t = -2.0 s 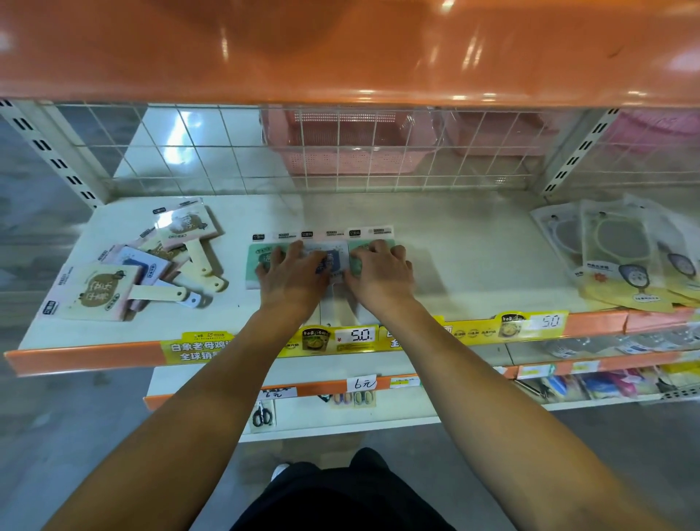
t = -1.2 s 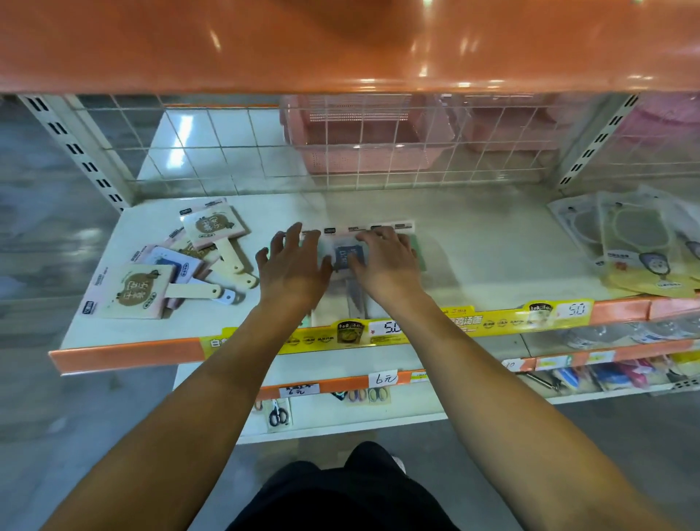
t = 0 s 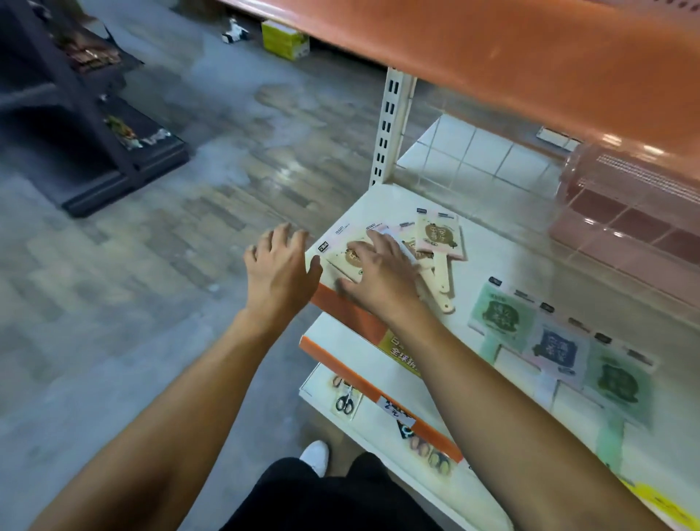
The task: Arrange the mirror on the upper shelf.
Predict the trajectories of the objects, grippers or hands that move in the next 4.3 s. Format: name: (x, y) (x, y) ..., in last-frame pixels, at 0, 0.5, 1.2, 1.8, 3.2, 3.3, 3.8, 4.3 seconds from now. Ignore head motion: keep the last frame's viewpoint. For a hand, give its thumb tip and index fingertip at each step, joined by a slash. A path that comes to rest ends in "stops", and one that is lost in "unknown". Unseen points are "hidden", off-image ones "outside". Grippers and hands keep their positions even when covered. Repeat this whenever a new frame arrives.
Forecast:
cream square hand mirror: (351, 257) (364, 251) (573, 327) (611, 365) (603, 377) stops
left hand: (315, 258)/(302, 234) (322, 250)/(314, 231) (505, 304)/(503, 283) (557, 331)/(553, 307) (605, 380)/(608, 356) stops
right hand: (338, 280)/(351, 246) (343, 263)/(365, 236) (555, 334)/(589, 332) (594, 366)/(631, 369) (634, 395)/(632, 374) stops

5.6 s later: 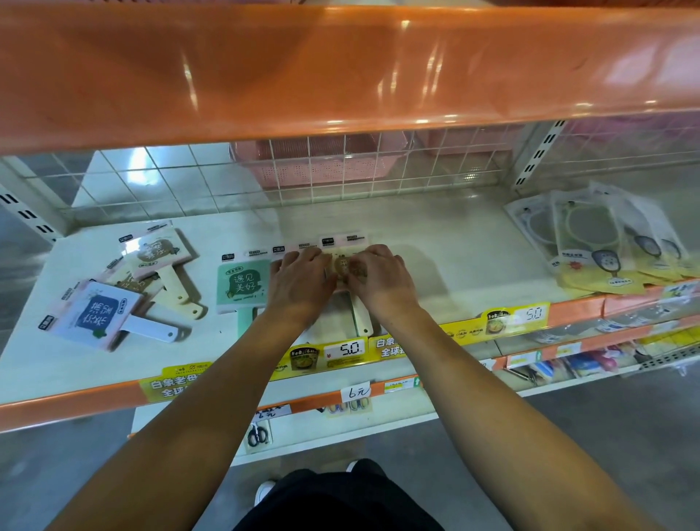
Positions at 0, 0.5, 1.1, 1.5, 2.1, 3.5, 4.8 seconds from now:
cream square hand mirror: (345, 273) (358, 269) (358, 269) (358, 269) (358, 269) (358, 269) (345, 271)
blue square hand mirror: (98, 314) (98, 314) (98, 314) (98, 314) (104, 316) (279, 268) (293, 269)
left hand: (332, 272)/(329, 257) (259, 284)/(247, 255) (86, 361)/(61, 336) (26, 380)/outside (22, 366)/(7, 340) (230, 292)/(228, 264) (307, 280)/(305, 268)
right hand: (349, 271)/(351, 261) (283, 274)/(288, 249) (118, 340)/(120, 304) (68, 364)/(67, 316) (68, 350)/(79, 302) (251, 274)/(281, 257) (329, 270)/(331, 265)

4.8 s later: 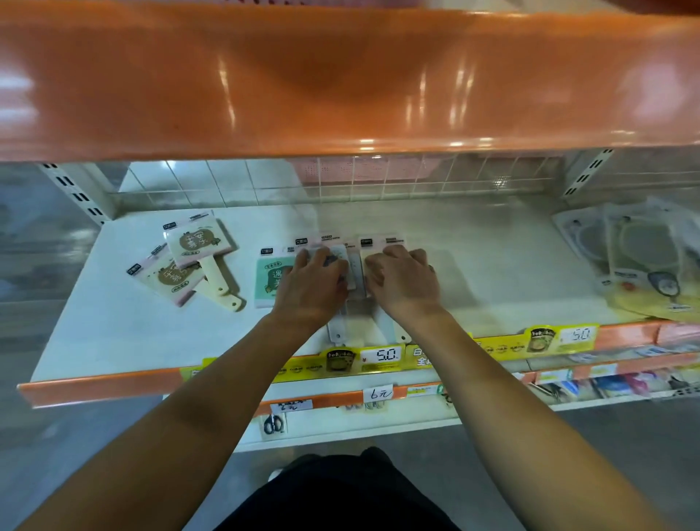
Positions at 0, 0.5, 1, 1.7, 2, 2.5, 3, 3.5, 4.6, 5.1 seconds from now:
cream square hand mirror: (383, 274) (385, 275) (386, 275) (399, 271) stops
cream square hand mirror: (199, 241) (199, 241) (199, 241) (199, 241) (199, 241) (199, 241) (199, 241) (192, 243) (266, 252) (274, 266)
left hand: (346, 281)/(343, 268) (356, 289)/(356, 270) (359, 293)/(357, 274) (327, 283)/(317, 252) (263, 296)/(247, 268) (171, 311)/(151, 287) (148, 296)/(134, 273) (138, 289)/(129, 265) (208, 283)/(202, 260) (227, 284)/(226, 260)
right hand: (369, 273)/(370, 267) (369, 273)/(369, 262) (369, 274)/(369, 260) (343, 272)/(344, 245) (279, 285)/(280, 255) (193, 297)/(196, 265) (172, 280)/(177, 248) (166, 268)/(176, 243) (234, 272)/(256, 255) (245, 280)/(265, 267)

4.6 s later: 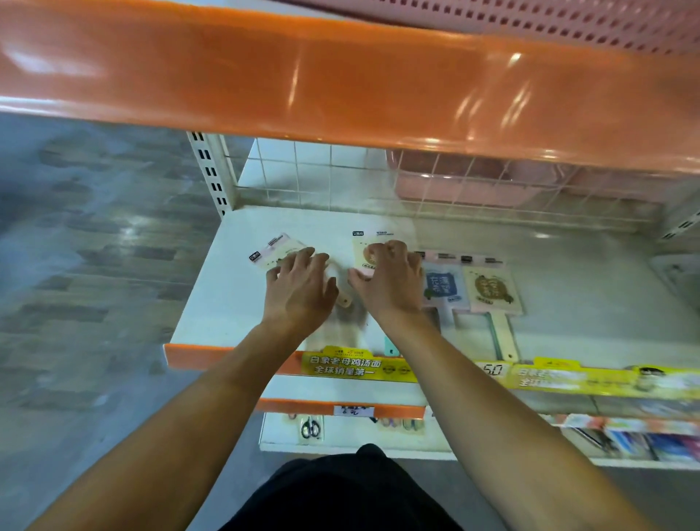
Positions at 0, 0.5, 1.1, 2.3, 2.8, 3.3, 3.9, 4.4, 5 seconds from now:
cream square hand mirror: (375, 256) (380, 270) (390, 271) (390, 274) (392, 273) (389, 272) (393, 275) stops
left hand: (331, 277)/(324, 255) (347, 281)/(344, 258) (393, 272)/(392, 256) (410, 287)/(405, 274) (414, 282)/(406, 263) (417, 283)/(404, 267) (414, 290)/(410, 276) (408, 285)/(411, 283) (410, 291)/(409, 280)
right hand: (352, 270)/(369, 258) (361, 279)/(375, 270) (436, 282)/(436, 265) (435, 285)/(438, 270) stops

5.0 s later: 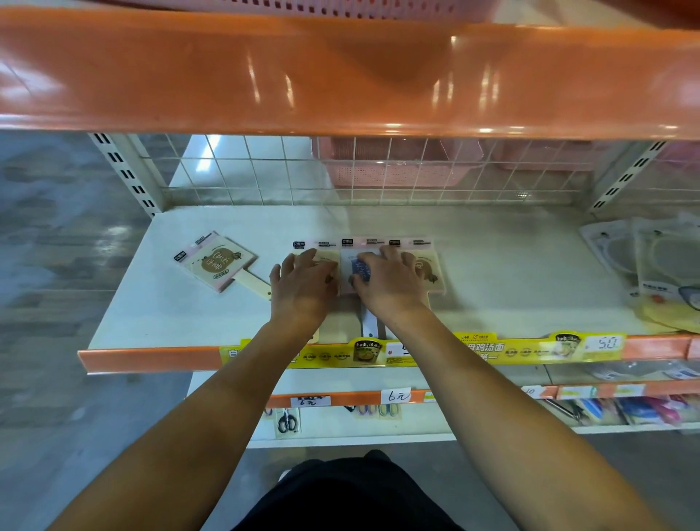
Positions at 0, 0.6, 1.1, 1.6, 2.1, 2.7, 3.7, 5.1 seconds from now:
cream square hand mirror: (219, 262) (219, 262) (219, 262) (219, 262) (219, 262) (210, 268) (338, 244) (363, 265)
left hand: (332, 278)/(334, 268) (341, 274)/(341, 268) (338, 273)/(332, 253) (243, 299)/(224, 275) (190, 299)/(168, 276) (182, 286)/(166, 263) (290, 259)/(284, 237) (347, 273)/(346, 258)
right hand: (354, 273)/(361, 255) (364, 276)/(371, 261) (360, 275)/(364, 256) (265, 290)/(268, 262) (212, 292)/(214, 262) (203, 290)/(202, 265) (319, 259)/(338, 247) (380, 276)/(378, 260)

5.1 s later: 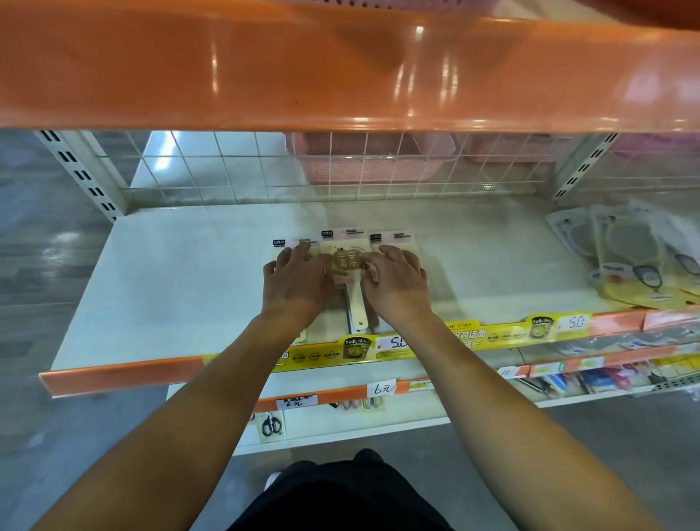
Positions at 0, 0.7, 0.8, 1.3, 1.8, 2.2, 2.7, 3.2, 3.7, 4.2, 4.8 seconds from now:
left hand: (332, 270)/(328, 256) (329, 273)/(328, 262) (329, 273)/(327, 263) (358, 268)/(352, 244) (409, 275)/(397, 247) (483, 272)/(474, 243) (597, 318)/(589, 282) outside/(681, 289) (664, 285)/(646, 260) (636, 270)/(620, 244) (603, 262)/(587, 240)
right hand: (364, 272)/(361, 256) (363, 275)/(361, 259) (362, 274)/(361, 259) (385, 272)/(388, 250) (429, 280)/(434, 255) (498, 288)/(510, 263) (619, 321)/(635, 288) outside outside (659, 269)/(663, 244) (612, 266)/(621, 243)

